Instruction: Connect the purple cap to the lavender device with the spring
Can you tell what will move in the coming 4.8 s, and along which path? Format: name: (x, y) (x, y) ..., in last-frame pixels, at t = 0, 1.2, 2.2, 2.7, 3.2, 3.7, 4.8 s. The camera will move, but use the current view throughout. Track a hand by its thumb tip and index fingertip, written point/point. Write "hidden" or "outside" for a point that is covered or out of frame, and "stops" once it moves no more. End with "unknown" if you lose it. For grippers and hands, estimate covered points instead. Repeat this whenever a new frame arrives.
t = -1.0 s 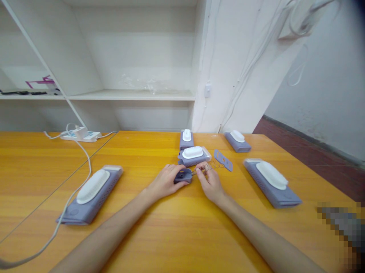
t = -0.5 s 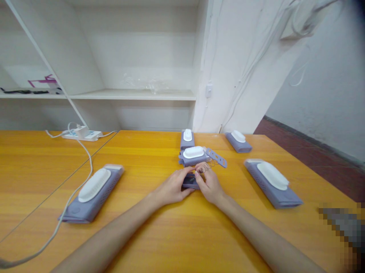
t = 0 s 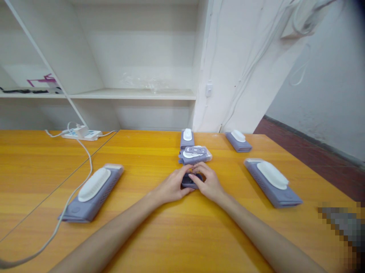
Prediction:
purple cap: (190, 180) (190, 180) (189, 170) (179, 163) (155, 156) (152, 155) (152, 155)
metal spring with purple end plate: (194, 155) (190, 164) (199, 146) (200, 151) (175, 155) (172, 150) (171, 153)
left hand: (192, 190)/(195, 168) (193, 190)/(194, 172) (189, 175)/(180, 156) (174, 158)/(177, 156) (151, 148)/(153, 153) (148, 147)/(150, 151) (149, 147)/(151, 150)
right hand: (192, 174)/(193, 175) (189, 178)/(194, 180) (190, 176)/(196, 156) (192, 175)/(196, 158) (207, 162)/(207, 155) (206, 165)/(206, 151) (200, 169)/(207, 151)

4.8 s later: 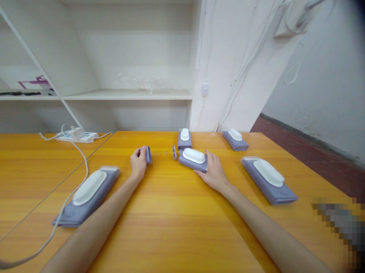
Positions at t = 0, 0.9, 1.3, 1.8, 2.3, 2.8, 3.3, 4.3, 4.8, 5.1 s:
purple cap: (148, 155) (146, 154) (148, 154) (150, 155) (149, 155) (149, 155) (151, 155) (156, 158) (165, 163) (166, 163)
lavender device with white oval top: (193, 159) (197, 158) (196, 159) (194, 160) (192, 161) (190, 164) (191, 161) (189, 165) stops
left hand: (146, 148)/(147, 151) (142, 146)/(145, 150) (144, 147)/(147, 151) (147, 148)/(150, 150) (149, 148)/(150, 148) (146, 147)/(149, 150) (148, 148)/(150, 151) (157, 150)/(158, 150) (167, 155)/(168, 153) (169, 156)/(169, 154)

